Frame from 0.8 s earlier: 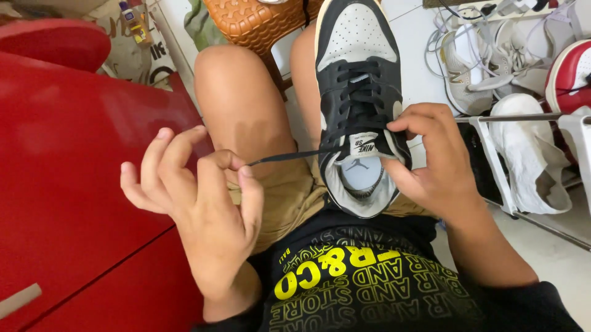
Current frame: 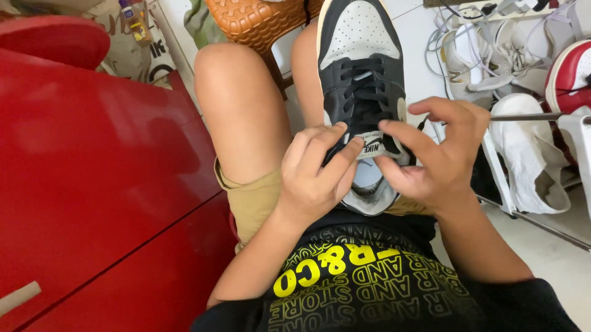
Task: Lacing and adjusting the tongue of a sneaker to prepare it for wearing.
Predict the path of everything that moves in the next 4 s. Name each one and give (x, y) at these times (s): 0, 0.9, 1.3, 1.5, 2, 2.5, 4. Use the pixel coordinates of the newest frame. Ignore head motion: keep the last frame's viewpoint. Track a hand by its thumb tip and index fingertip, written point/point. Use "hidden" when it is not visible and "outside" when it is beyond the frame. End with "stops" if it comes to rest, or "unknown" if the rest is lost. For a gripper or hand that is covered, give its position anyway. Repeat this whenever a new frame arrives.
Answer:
black shoelace: (362, 109) (365, 107) (358, 123) (348, 138) (339, 173) (371, 161) (339, 131)
left hand: (352, 149)/(357, 138) (354, 154)/(358, 147) (360, 172)/(330, 133) (333, 164)/(325, 164) (323, 170)/(316, 186) (354, 165)/(337, 150) (326, 147)/(331, 147)
right hand: (382, 141)/(383, 125) (391, 137)/(394, 139) (392, 146)/(402, 144) (385, 152)/(378, 133) (353, 168)/(355, 169) (392, 157)/(387, 151) (352, 171)/(354, 145)

